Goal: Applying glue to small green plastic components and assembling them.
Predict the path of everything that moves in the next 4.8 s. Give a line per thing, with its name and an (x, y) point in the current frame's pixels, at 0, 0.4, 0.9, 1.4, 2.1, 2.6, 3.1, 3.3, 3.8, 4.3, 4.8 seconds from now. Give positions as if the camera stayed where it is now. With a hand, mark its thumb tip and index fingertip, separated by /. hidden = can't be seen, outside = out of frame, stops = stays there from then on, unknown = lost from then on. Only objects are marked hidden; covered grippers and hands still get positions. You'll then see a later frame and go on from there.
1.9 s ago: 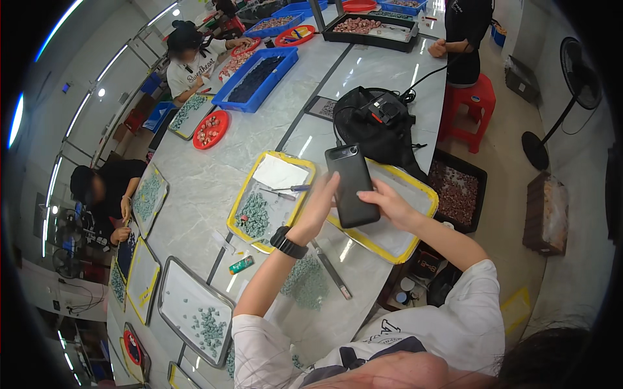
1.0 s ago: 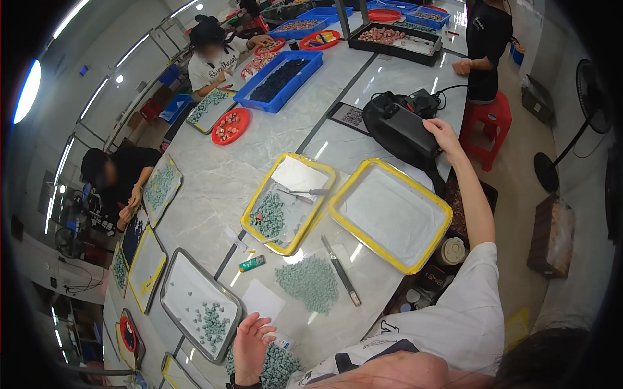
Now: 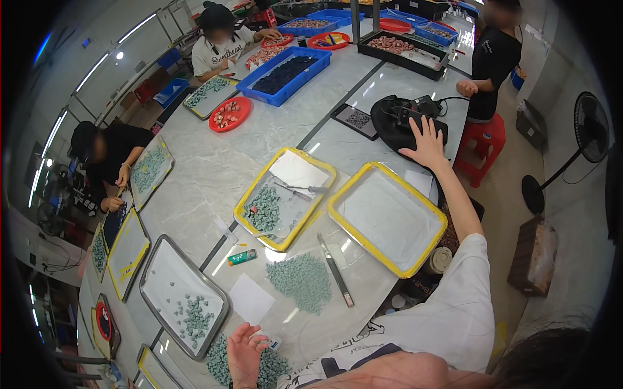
black power bank: (428, 126) (428, 111) (439, 109) (453, 134) (444, 129) (437, 124) stops
smartphone showing a QR code: (356, 121) (356, 121) (356, 121) (356, 121) (356, 121) (356, 121) (353, 124) (377, 116) (441, 100) (444, 112) (404, 63)
left hand: (226, 336)/(246, 323) (228, 336)/(248, 323) (228, 335)/(247, 324) (230, 336)/(249, 325) (238, 331)/(257, 321) (235, 344)/(246, 331) (226, 356)/(235, 342) (221, 367)/(227, 356) (220, 382)/(218, 375) (219, 384)/(221, 376) outside
right hand: (403, 150)/(413, 118) (427, 113)/(433, 94) (458, 130)/(456, 101) (464, 158)/(468, 128) (426, 125)/(428, 103) (365, 141)/(369, 115) (372, 141)/(375, 117) (399, 134)/(395, 103) (439, 107)/(465, 107) (439, 125)/(462, 122) (379, 159)/(389, 305)

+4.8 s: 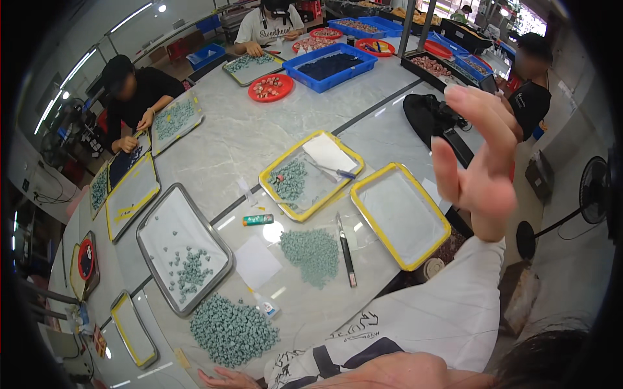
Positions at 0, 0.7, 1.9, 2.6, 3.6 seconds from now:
small glue bottle with yellow nozzle: (266, 305) (266, 305) (262, 306) (263, 292) (227, 313)
left hand: (218, 367)/(201, 372) (169, 383)/(153, 378) (241, 310)/(238, 306) (243, 310)/(243, 302) (227, 312)/(230, 300)
right hand: (445, 137)/(498, 162) (362, 388)/outside (281, 315)/(254, 300) (262, 302)/(260, 279) (241, 315)/(236, 306)

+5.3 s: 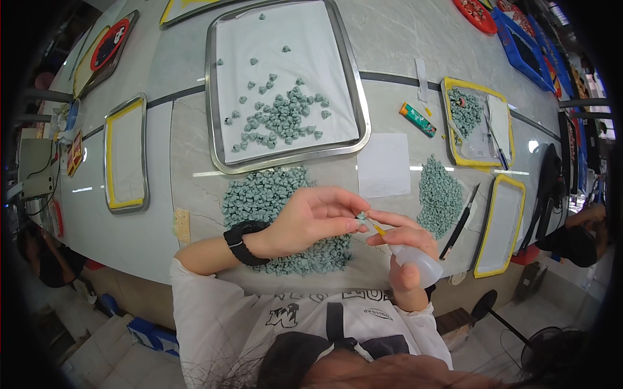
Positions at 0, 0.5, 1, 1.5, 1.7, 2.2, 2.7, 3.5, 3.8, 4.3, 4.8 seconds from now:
small glue bottle with yellow nozzle: (414, 261) (378, 234) (378, 234) (378, 234) (378, 234) (378, 234) (378, 234) (378, 234) (378, 234) (378, 234) (388, 237)
green heart-shaped plastic piece: (362, 217) (352, 201) (359, 212) (364, 219) (362, 220) (359, 218) (362, 218) (357, 215) (357, 216) hidden hidden
tiny green plastic insert: hidden hidden hidden (374, 225) (368, 223) (364, 219) (363, 217) (359, 215) (359, 215) hidden hidden
left hand: (351, 224)/(363, 207) (341, 208)/(351, 190) (350, 221)/(362, 203) (354, 226)/(366, 209) (354, 229)/(368, 213) (353, 224)/(365, 211) (351, 225)/(363, 202) (345, 219)/(355, 205) (345, 218)/(356, 206) (313, 147)/(321, 128) (333, 214)/(345, 210)
right hand: (409, 273)/(388, 234) (403, 217)/(399, 199) (430, 168)/(430, 168) (382, 230)/(382, 225) (376, 230)/(375, 223) (373, 228)/(373, 219) (368, 224)/(371, 216) (363, 221)/(365, 212) (361, 221)/(364, 212) (396, 212)/(411, 177) (376, 252)/(386, 218)

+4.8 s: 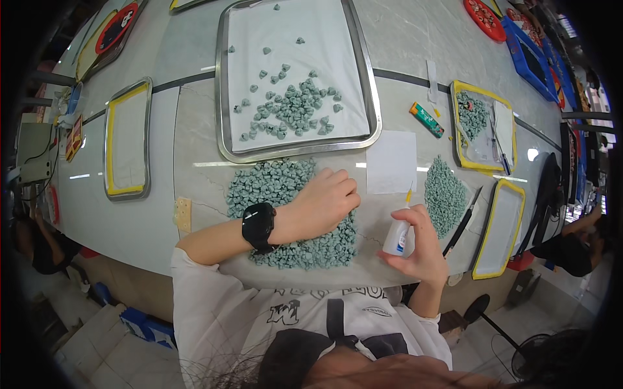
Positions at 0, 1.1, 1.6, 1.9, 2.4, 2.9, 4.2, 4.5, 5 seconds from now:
small glue bottle with yellow nozzle: (399, 233) (420, 256) (415, 253) (414, 252) (417, 251) (391, 229) stops
green heart-shaped plastic piece: hidden (371, 204) (369, 209) (368, 210) (368, 209) (367, 205) (374, 235) (374, 221) (373, 217)
left hand: (340, 209)/(351, 205) (364, 209)/(377, 195) (364, 221)/(374, 201) (364, 222)/(372, 202) (365, 220)/(374, 201) (360, 213)/(370, 197) (367, 243)/(382, 221) (365, 225)/(377, 212) (363, 225)/(376, 210)
right hand: (381, 249)/(394, 215) (425, 282)/(405, 224) (415, 265)/(389, 226) (410, 261)/(388, 223) (411, 261)/(391, 226) (408, 215)/(403, 199) (386, 217)/(393, 214) (388, 221)/(390, 220) (378, 218)/(382, 219)

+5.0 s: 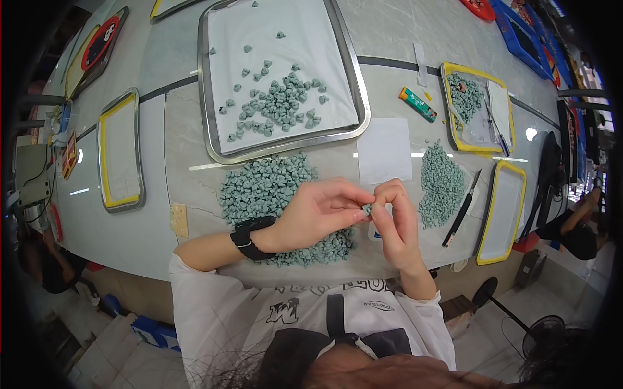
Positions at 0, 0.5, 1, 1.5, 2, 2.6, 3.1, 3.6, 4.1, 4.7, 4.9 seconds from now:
left hand: (357, 217)/(369, 201) (356, 213)/(367, 201) (355, 215)/(369, 202) (356, 216)/(369, 201) (354, 208)/(363, 193) (353, 209)/(365, 201) (354, 217)/(362, 212) (355, 217)/(369, 208) (352, 214)/(364, 202) stops

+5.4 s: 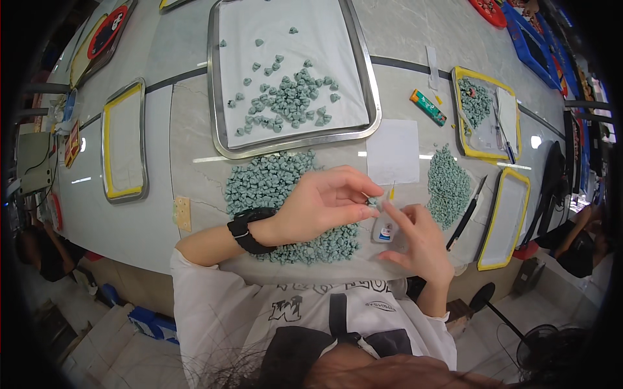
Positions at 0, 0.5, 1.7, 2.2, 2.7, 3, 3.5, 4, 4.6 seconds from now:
small glue bottle with yellow nozzle: (386, 225) (442, 268) (429, 268) (429, 268) (428, 266) (429, 267) (417, 272) (407, 275) (401, 276)
green heart-shaped plastic piece: (373, 202) (372, 214) (369, 217) (369, 216) (369, 215) (368, 215) (367, 217) (373, 218) (372, 217)
tiny green plastic insert: (374, 202) (373, 214) (370, 217) (370, 216) (370, 215) (369, 215) (368, 217) (374, 218) (373, 217)
left hand: (361, 212)/(378, 193) (359, 222)/(374, 205) (358, 227)/(368, 210) (358, 226)/(368, 208) stops
right hand: (388, 249)/(399, 203) (435, 303)/(427, 241) (421, 274)/(397, 240) (423, 275)/(398, 240) (422, 272)/(395, 239) (422, 279)/(402, 239) (377, 278)/(409, 242) (366, 268)/(398, 244) (364, 262)/(391, 243)

